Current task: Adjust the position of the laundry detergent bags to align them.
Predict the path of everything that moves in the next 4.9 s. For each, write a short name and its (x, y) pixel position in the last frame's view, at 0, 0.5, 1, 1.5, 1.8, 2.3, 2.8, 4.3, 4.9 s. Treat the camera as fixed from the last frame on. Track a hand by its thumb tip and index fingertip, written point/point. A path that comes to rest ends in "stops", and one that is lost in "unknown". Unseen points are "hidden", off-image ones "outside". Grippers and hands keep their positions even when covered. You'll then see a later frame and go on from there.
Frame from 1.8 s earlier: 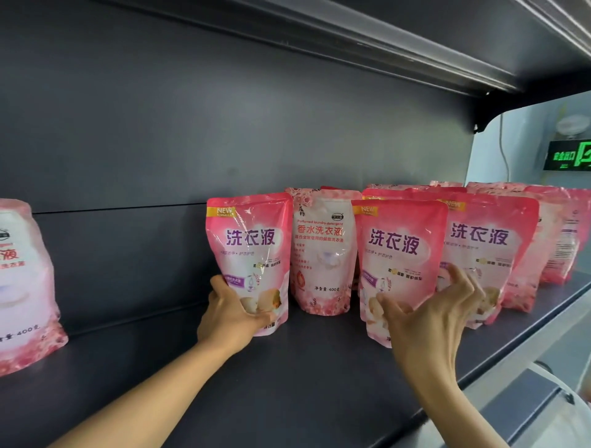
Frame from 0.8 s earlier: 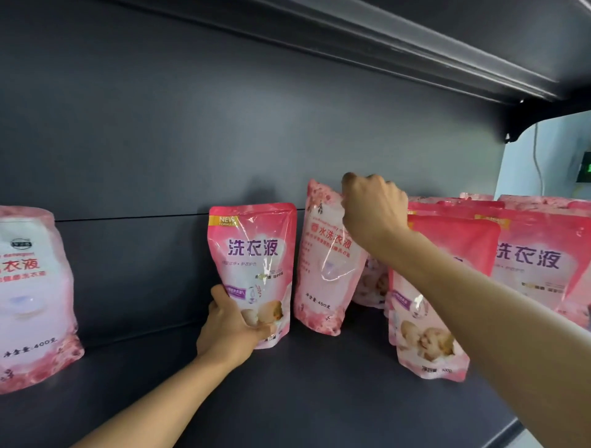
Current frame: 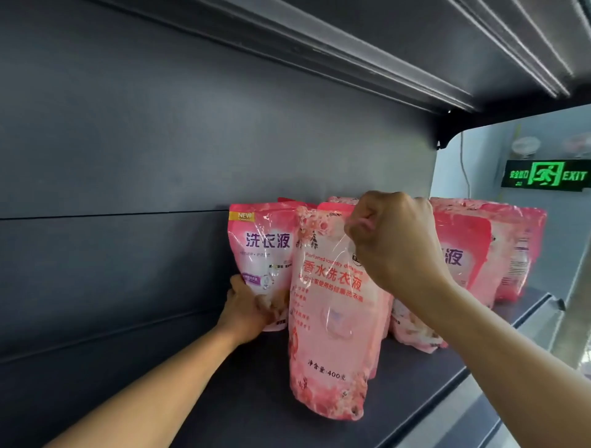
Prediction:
pale pink floral detergent pouch: (334, 312) (333, 319) (260, 317) outside outside outside outside hidden hidden
pale pink floral detergent pouch: (494, 259) (494, 259) (494, 259) (494, 259) (494, 259) (494, 259) (494, 259) (494, 259) (480, 266)
left hand: (276, 306)/(251, 279) (296, 333)/(293, 303) (272, 418)/(218, 350) outside outside outside outside (534, 358)/(520, 332) (533, 297)/(532, 267)
right hand: (363, 223)/(352, 227) (337, 289)/(345, 291) (284, 285)/(265, 315) outside outside outside outside (582, 335)/(564, 313) (483, 250)/(480, 247)

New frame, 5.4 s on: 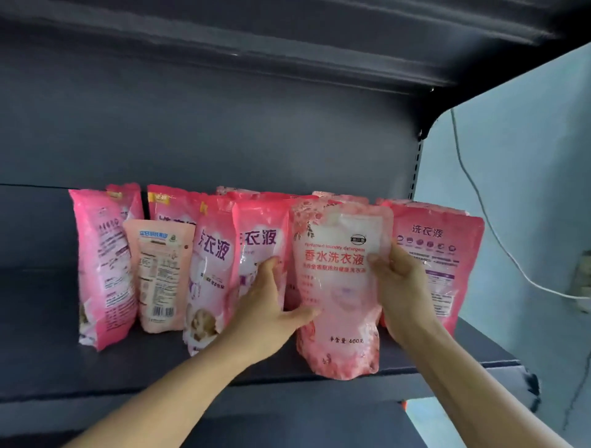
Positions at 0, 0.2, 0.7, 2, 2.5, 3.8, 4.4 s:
pale pink floral detergent pouch: (340, 289) (345, 290) (346, 291) (343, 286) (338, 288) outside hidden
pale pink floral detergent pouch: hidden hidden hidden (439, 268) (444, 270) (241, 339) outside
left hand: (325, 309)/(285, 251) (350, 321)/(316, 274) (373, 326)/(340, 279) (377, 305)/(342, 281) (371, 299)/(339, 284) outside unknown
right hand: (371, 254)/(355, 247) (376, 258)/(361, 244) (450, 266)/(484, 244) (436, 276)/(439, 273) (443, 258)/(433, 267) (257, 316)/(229, 322) outside

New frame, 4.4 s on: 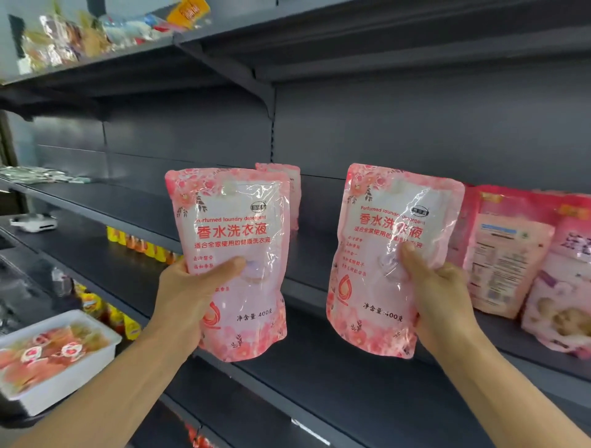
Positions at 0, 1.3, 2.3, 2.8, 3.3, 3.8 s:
pale pink floral detergent pouch: (234, 263) (212, 195) (214, 200) (217, 204) (239, 209) (257, 217)
pale pink floral detergent pouch: (388, 260) (263, 207) (264, 207) (262, 206) (270, 172) (270, 172)
left hand: (248, 265)/(233, 248) (202, 189)/(208, 186) (204, 193)/(209, 191) (209, 196)/(212, 194) (224, 200)/(232, 198) (241, 208)/(246, 201)
right hand: (400, 243)/(385, 241) (265, 193)/(257, 199) (257, 227)/(266, 207) (265, 203)/(273, 184) (261, 192)/(266, 182) (256, 206)/(256, 198)

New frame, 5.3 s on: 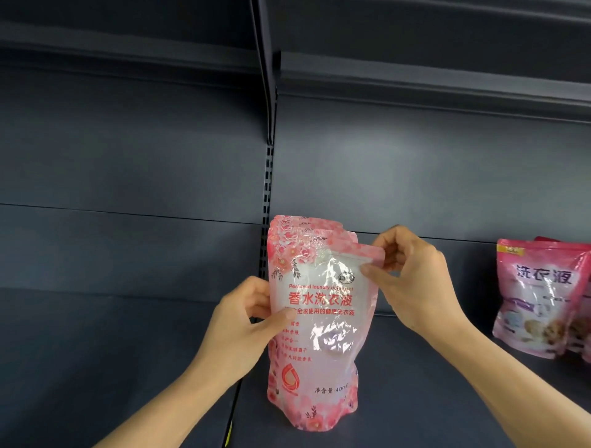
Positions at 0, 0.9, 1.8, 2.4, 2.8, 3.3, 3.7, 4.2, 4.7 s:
left hand: (295, 312)/(287, 298) (266, 301)/(280, 297) (261, 308)/(270, 289) (273, 369)/(270, 373) (270, 367)/(269, 369) (317, 363)/(323, 314) (511, 408)/(513, 376) outside outside
right hand: (364, 266)/(373, 260) (342, 238)/(342, 237) (371, 215)/(357, 218) (368, 281)/(369, 282) (366, 279)/(366, 280) (407, 335)/(403, 294) (564, 400)/(548, 355) outside outside

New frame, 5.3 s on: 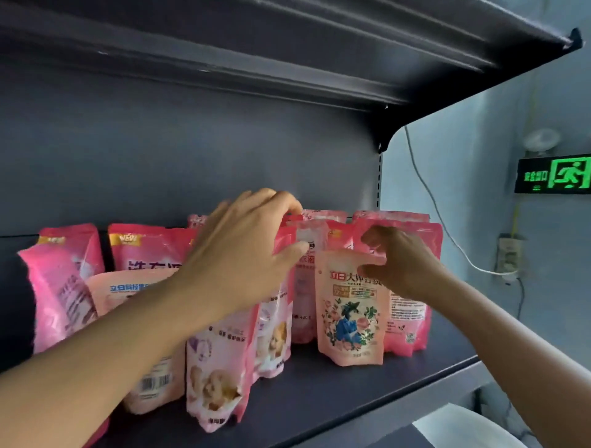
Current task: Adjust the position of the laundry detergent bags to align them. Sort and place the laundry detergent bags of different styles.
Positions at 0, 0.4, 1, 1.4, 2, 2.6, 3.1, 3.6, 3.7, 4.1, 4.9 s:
small peach pouch with blue figure: (351, 308) (363, 310) (388, 315) (393, 317) (354, 306) (367, 298) stops
pale pink floral detergent pouch: (306, 282) (312, 280) (320, 291) (341, 309) (338, 328) (351, 325) (374, 322) (403, 325) (407, 326) (426, 299) (433, 291)
pale pink floral detergent pouch: (395, 216) (395, 216) (395, 216) (395, 216) (395, 216) (395, 216) (395, 216) (395, 216) (395, 216) (395, 216) (459, 276)
left hand: (312, 236)/(308, 204) (304, 225)/(323, 211) (310, 227)/(319, 237) (336, 235)/(342, 245) (332, 242)/(343, 252) (362, 245)/(365, 245) (371, 376)/(296, 277) (470, 426)/(415, 337) (475, 417)/(424, 338) (514, 351)/(443, 302) (545, 336)/(439, 294)
right hand: (356, 267)/(359, 234) (387, 264)/(379, 263) (403, 266)/(406, 267) (387, 283)/(399, 274) (360, 285)/(365, 289) (355, 296)/(370, 325) (407, 274)/(380, 286) (441, 269)/(422, 285) (443, 268)/(423, 283) (459, 252)/(462, 241) (468, 253)/(455, 265)

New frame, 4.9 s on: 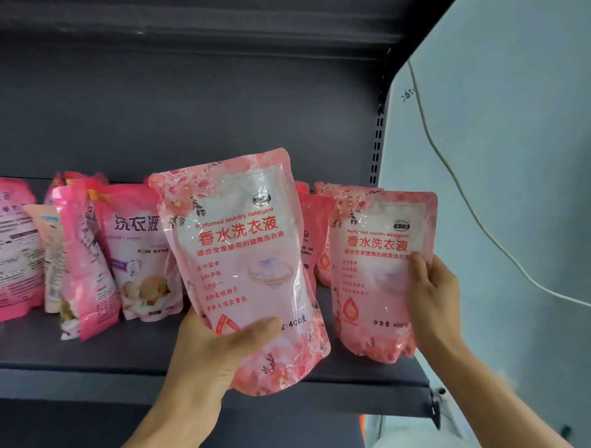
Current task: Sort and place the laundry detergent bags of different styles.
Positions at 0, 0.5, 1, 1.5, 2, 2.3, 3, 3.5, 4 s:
pale pink floral detergent pouch: (242, 271) (237, 288) (21, 359) outside outside outside outside outside outside
pale pink floral detergent pouch: (380, 274) (398, 280) (303, 324) outside outside outside outside outside outside
left hand: (288, 359)/(266, 279) (284, 387)/(261, 300) outside/(100, 357) unknown
right hand: (416, 249)/(398, 262) (418, 252)/(402, 267) (354, 269)/(329, 298) outside outside outside outside outside outside

